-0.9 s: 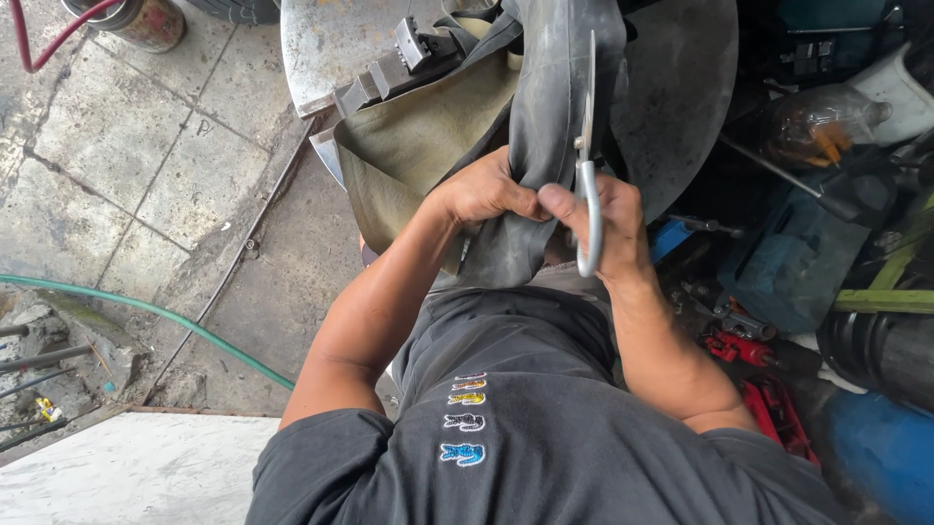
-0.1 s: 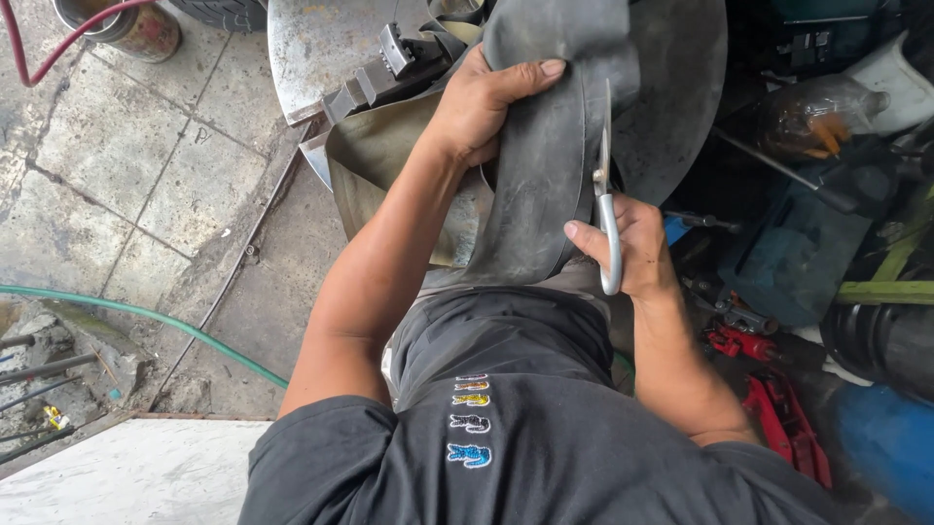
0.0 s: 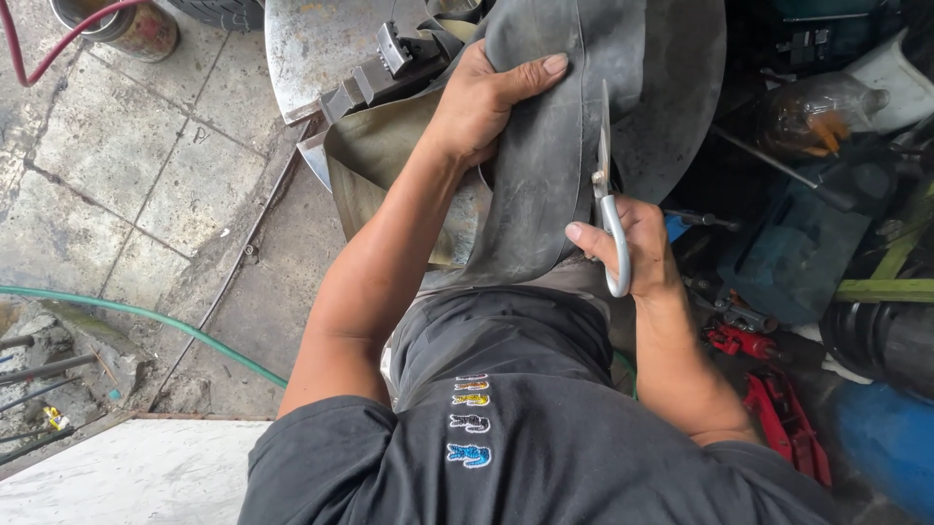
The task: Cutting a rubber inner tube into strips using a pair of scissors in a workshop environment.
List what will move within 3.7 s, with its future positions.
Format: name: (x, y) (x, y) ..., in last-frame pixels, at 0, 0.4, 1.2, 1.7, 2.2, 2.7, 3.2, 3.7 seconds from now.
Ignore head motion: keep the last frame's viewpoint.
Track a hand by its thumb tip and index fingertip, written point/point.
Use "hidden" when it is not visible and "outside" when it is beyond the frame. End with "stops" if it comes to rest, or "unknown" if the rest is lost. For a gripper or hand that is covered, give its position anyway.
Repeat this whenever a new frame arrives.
gray-handled scissors: (604, 187) (606, 189) (616, 193) (611, 191) (603, 187) (583, 189) (585, 183) (588, 175)
left hand: (562, 64)/(558, 45) (572, 87)/(563, 51) (582, 116)/(578, 75) (572, 144)/(574, 107) (566, 158)/(568, 120) (564, 177)/(559, 143) (561, 190)/(561, 157) (561, 198)/(563, 165)
right hand: (571, 226)/(604, 248) (588, 224)/(593, 247) (604, 230)/(608, 255) (597, 226)/(620, 252) (594, 222)/(596, 249) (576, 211)/(577, 247) (577, 200)/(576, 238) (575, 187)/(575, 229)

